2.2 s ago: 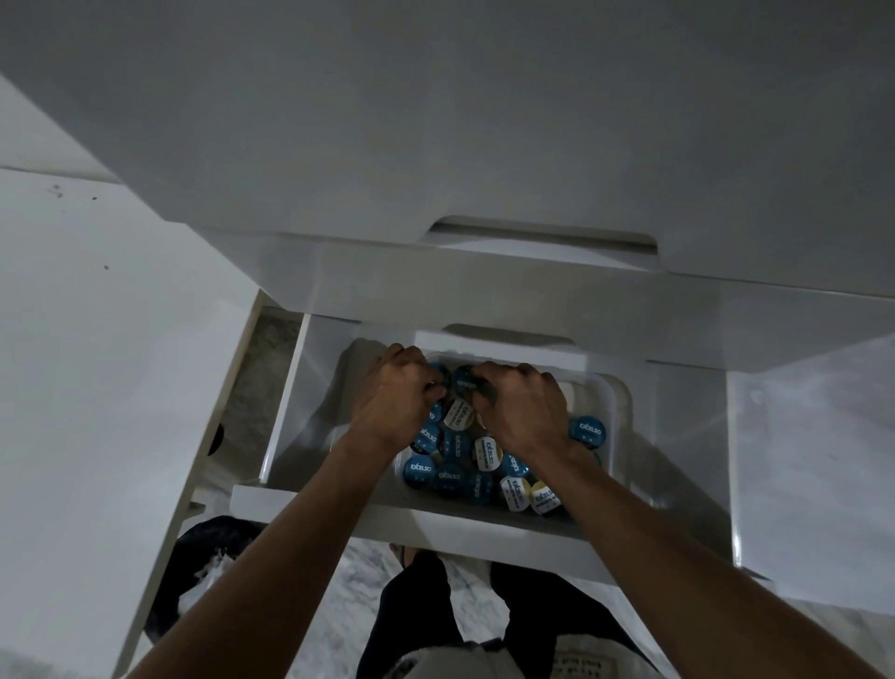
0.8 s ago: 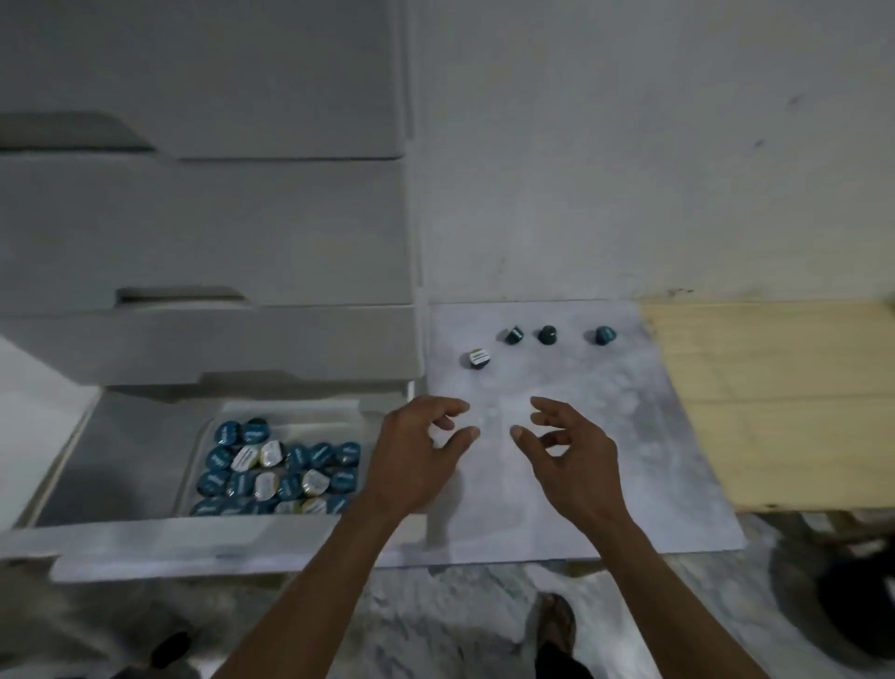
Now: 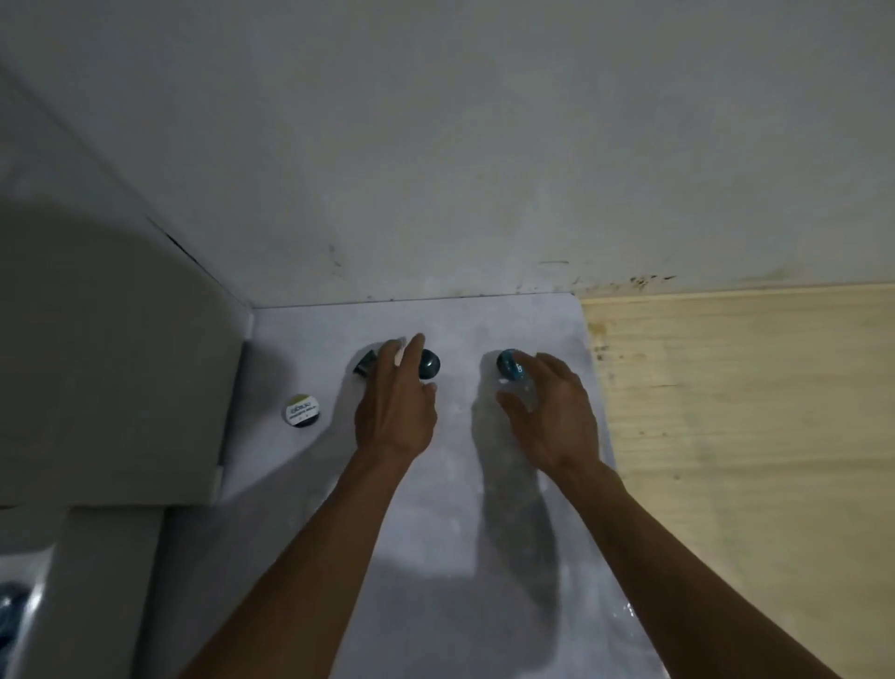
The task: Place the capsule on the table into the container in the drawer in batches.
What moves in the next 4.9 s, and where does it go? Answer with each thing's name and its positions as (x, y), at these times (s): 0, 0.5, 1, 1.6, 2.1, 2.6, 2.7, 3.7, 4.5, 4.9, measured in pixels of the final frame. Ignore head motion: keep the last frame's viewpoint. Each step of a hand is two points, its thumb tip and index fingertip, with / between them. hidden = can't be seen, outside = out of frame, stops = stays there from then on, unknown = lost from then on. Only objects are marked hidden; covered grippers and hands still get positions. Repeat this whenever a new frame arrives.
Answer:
teal coffee capsule: (428, 364) (438, 371) (436, 384) (356, 433) outside outside outside outside outside outside
teal coffee capsule: (509, 364) (510, 365) (508, 380) (467, 418) outside outside outside outside outside outside
left hand: (427, 385)/(414, 336) (444, 379)/(436, 360) (447, 397)/(436, 379) (368, 455)/(353, 429) outside outside outside outside outside outside
right hand: (503, 388)/(515, 353) (503, 379)/(512, 361) (495, 395)/(511, 381) (460, 439)/(476, 410) outside outside outside outside outside outside

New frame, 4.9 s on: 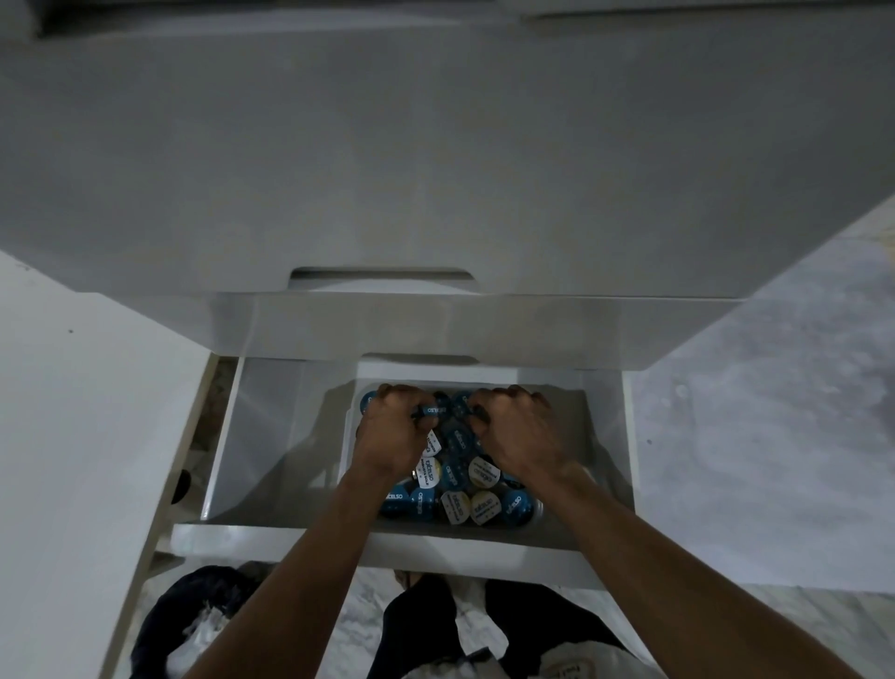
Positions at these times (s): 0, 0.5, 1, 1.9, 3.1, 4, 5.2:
capsule with white and yellow lid: (663, 318) (663, 318) (663, 318) (663, 318) (671, 321) (748, 336) (481, 417)
dark capsule with white lid: (706, 287) (706, 287) (706, 287) (706, 287) (719, 302) (822, 336) (527, 421)
left hand: (428, 419)/(434, 409) (438, 418)/(433, 403) (488, 453)/(481, 432) (838, 408)/(816, 389) (681, 327)/(668, 315) (754, 349)/(748, 333) (488, 431)/(486, 417)
right hand: (472, 410)/(469, 399) (474, 411)/(475, 394) (532, 453)/(552, 424) outside (721, 310)/(729, 301) (830, 345)/(838, 330) (527, 437)/(530, 418)

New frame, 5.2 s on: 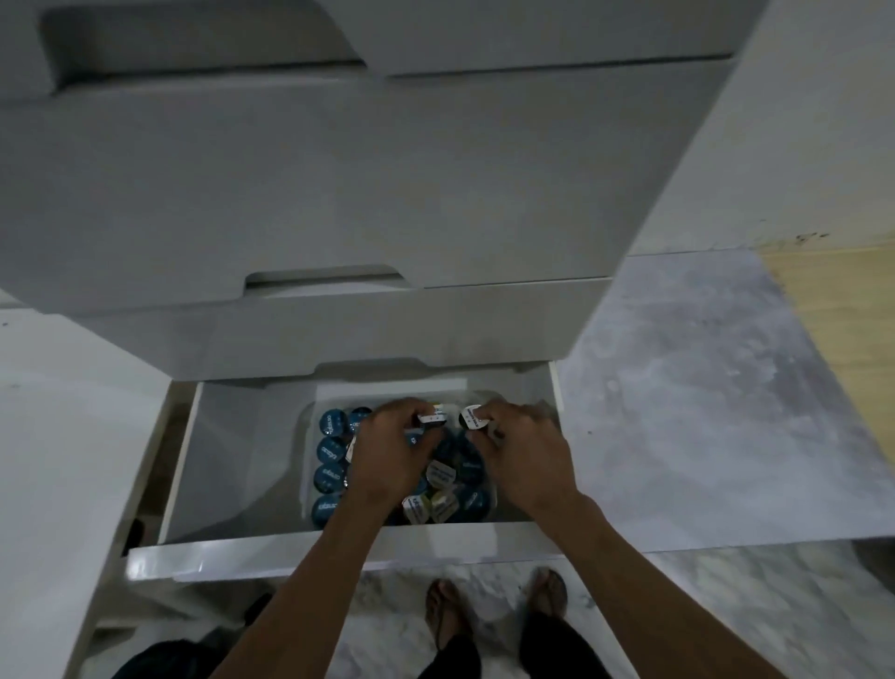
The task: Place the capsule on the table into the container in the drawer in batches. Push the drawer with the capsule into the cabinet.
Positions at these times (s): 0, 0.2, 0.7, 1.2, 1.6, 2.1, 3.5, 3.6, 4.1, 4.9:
white plastic drawer: (385, 549) (385, 549) (385, 549) (385, 549) (385, 549) (385, 549) (385, 549) (385, 549) (385, 549) (401, 409)
left hand: (440, 429)/(437, 416) (440, 425)/(446, 410) (432, 421)/(445, 395) (429, 420)/(440, 424) (433, 421)/(438, 426) (436, 415)/(440, 419) (415, 483)/(405, 461) (414, 519)/(404, 495) (376, 598)/(321, 531) (351, 465)/(310, 407)
right hand: (474, 429)/(475, 411) (473, 420)/(474, 409) (471, 416)/(465, 401) (475, 417)/(469, 411) (472, 427)/(467, 417) (477, 428)/(472, 422) (483, 474)/(479, 444) (486, 509)/(482, 476) (468, 597)/(489, 523) (444, 446)/(475, 393)

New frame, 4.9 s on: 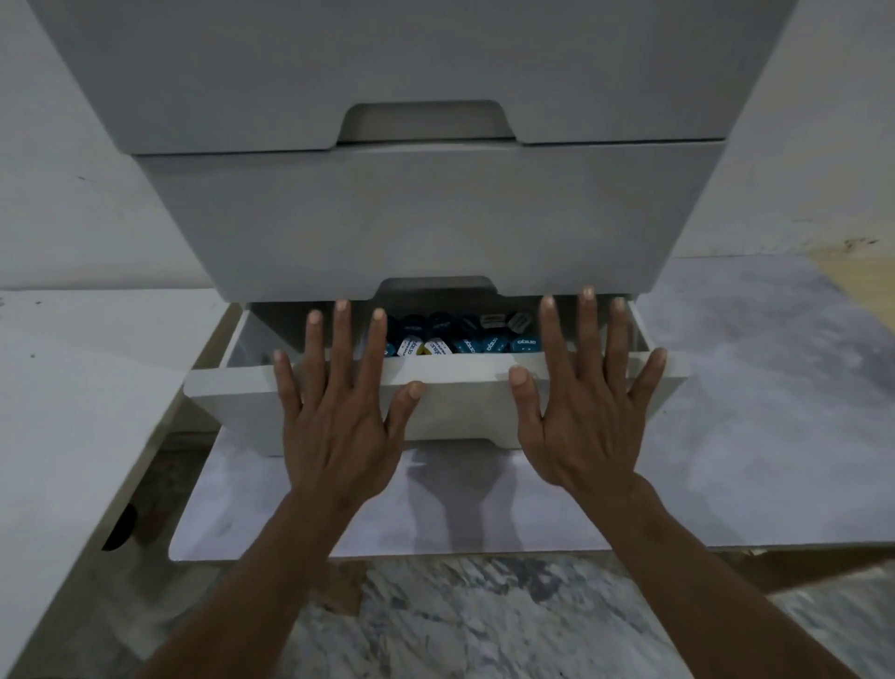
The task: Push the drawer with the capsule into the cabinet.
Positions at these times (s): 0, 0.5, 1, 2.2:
white plastic drawer: (441, 399) (448, 348) (449, 351) (444, 345)
left hand: (413, 385)/(372, 315) (417, 319)/(373, 255) (419, 320)/(372, 260) (414, 346)/(371, 285)
right hand: (521, 368)/(558, 304) (516, 304)/(555, 247) (518, 300)/(558, 242) (497, 339)/(541, 274)

